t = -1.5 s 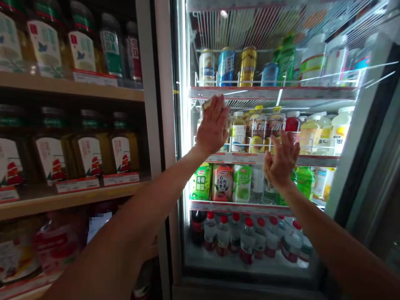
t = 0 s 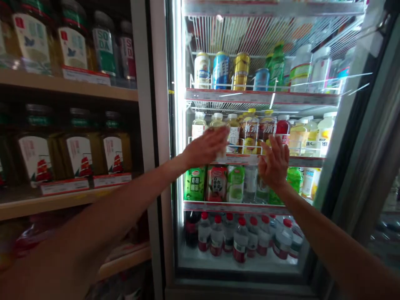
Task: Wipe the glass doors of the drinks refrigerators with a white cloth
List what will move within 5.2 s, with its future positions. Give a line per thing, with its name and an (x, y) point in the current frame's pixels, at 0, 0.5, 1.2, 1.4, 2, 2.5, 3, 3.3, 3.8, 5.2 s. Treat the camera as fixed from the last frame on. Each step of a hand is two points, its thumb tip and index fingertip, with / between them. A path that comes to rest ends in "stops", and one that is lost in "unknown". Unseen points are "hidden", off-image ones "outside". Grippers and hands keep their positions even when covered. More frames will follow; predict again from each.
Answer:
white cleaning cloth: (217, 139) (226, 169) (193, 127) (218, 181) (212, 190) (212, 195) (213, 175) (217, 145) (222, 141) (241, 92)
left hand: (217, 152)/(229, 142) (219, 178)/(232, 173) (206, 149)/(215, 132) (214, 194)/(226, 188) (207, 199)/(218, 192) (208, 207)/(219, 200) (209, 185)/(221, 179) (220, 161)/(230, 150) (222, 157)/(235, 147) (255, 117)/(264, 105)
right hand: (260, 158)/(262, 141) (260, 158)/(261, 142) (260, 158)/(261, 142) (260, 159)/(262, 143) (260, 160)/(261, 143) (260, 160)/(261, 143) (260, 159)/(261, 143) (261, 159)/(261, 142) (261, 159)/(261, 142) (296, 169)/(304, 152)

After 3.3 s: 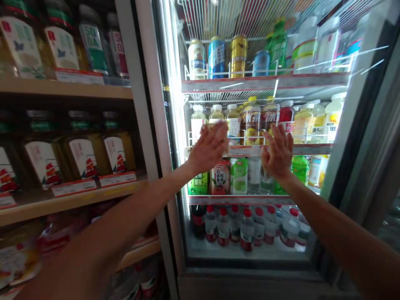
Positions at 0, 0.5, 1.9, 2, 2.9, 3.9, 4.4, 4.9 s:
white cleaning cloth: (216, 137) (221, 133) (238, 77) (256, 99) (274, 85) (261, 125) (366, 102) (320, 113)
left hand: (220, 153)/(230, 141) (222, 149)/(235, 138) (254, 104)/(263, 90) (262, 117)/(271, 105) (286, 114)/(296, 100) (244, 147)/(253, 119) (226, 138)/(229, 113) (227, 138)/(227, 113)
right hand: (263, 148)/(263, 131) (263, 148)/(263, 131) (300, 157)/(309, 138) (300, 157)/(309, 139) (349, 176)/(354, 158) (254, 134)/(269, 111) (338, 111)/(371, 82) unknown

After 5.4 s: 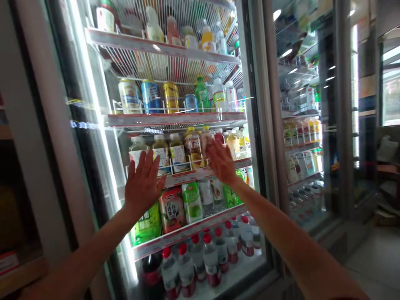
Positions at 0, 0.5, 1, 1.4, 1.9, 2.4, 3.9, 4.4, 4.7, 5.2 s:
white cleaning cloth: (212, 148) (188, 178) (205, 179) (247, 170) (258, 183) (249, 190) (184, 206) (211, 169) (199, 196) (179, 197)
left hand: (165, 175)/(159, 155) (173, 192)/(178, 176) (178, 204)/(182, 187) (179, 203)/(182, 186) (180, 222)/(184, 206) (180, 222)/(184, 206) (166, 246)/(171, 229) unknown
right hand: (213, 161)/(208, 149) (193, 186)/(186, 174) (208, 190)/(205, 177) (238, 181)/(243, 168) (245, 193)/(248, 180) (242, 203)/(241, 191) (191, 217)/(184, 205) (197, 190)/(195, 174) (202, 204)/(193, 194) (186, 206)/(176, 197)

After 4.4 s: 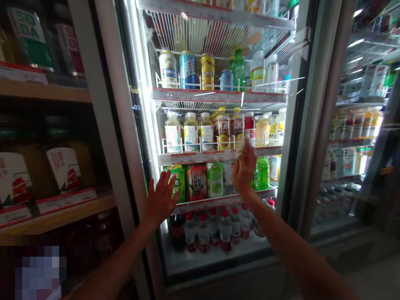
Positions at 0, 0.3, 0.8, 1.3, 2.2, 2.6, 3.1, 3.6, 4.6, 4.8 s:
white cleaning cloth: (244, 150) (228, 173) (210, 171) (227, 149) (215, 153) (208, 154) (224, 138) (259, 97) (193, 81) (146, 143)
right hand: (226, 168)/(228, 152) (230, 181)/(223, 171) (215, 180)/(207, 170) (230, 163)/(227, 150) unknown

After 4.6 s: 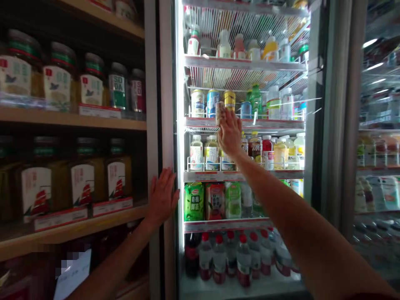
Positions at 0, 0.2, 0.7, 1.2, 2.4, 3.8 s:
white cleaning cloth: (223, 116) (180, 162) (202, 173) (236, 168) (249, 200) (269, 189)
left hand: (177, 190)/(176, 174) (169, 196)/(168, 179) (177, 212)/(177, 195) (200, 217)/(202, 200) (222, 225)/(224, 209) (238, 223)/(243, 208)
right hand: (217, 134)/(212, 118) (194, 175)/(180, 166) (209, 189)/(198, 177) (233, 186)/(228, 172) (249, 214)/(243, 201) (270, 202)/(266, 188)

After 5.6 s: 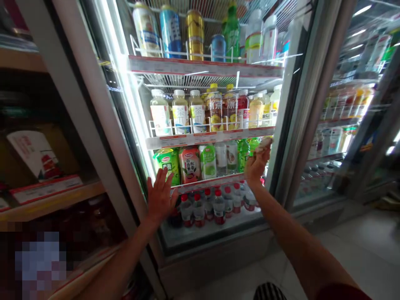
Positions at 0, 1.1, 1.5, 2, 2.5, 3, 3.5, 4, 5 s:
white cleaning cloth: (264, 147) (259, 152) (210, 173) (191, 181) (197, 163) (175, 141) (191, 175) (185, 176) (188, 190)
left hand: (176, 188)/(173, 173) (178, 189)/(174, 175) (175, 191)/(173, 177) (174, 193)/(173, 178) (188, 191)/(187, 176) (189, 148)/(188, 132) (194, 186)/(204, 179) (185, 191)/(195, 182) (187, 201)/(198, 193)
right hand: (246, 158)/(252, 143) (248, 163)/(252, 148) (214, 185)/(205, 174) (199, 192)/(189, 184) (205, 174)/(205, 156) (227, 150)/(231, 131) (221, 155)/(221, 140) stops

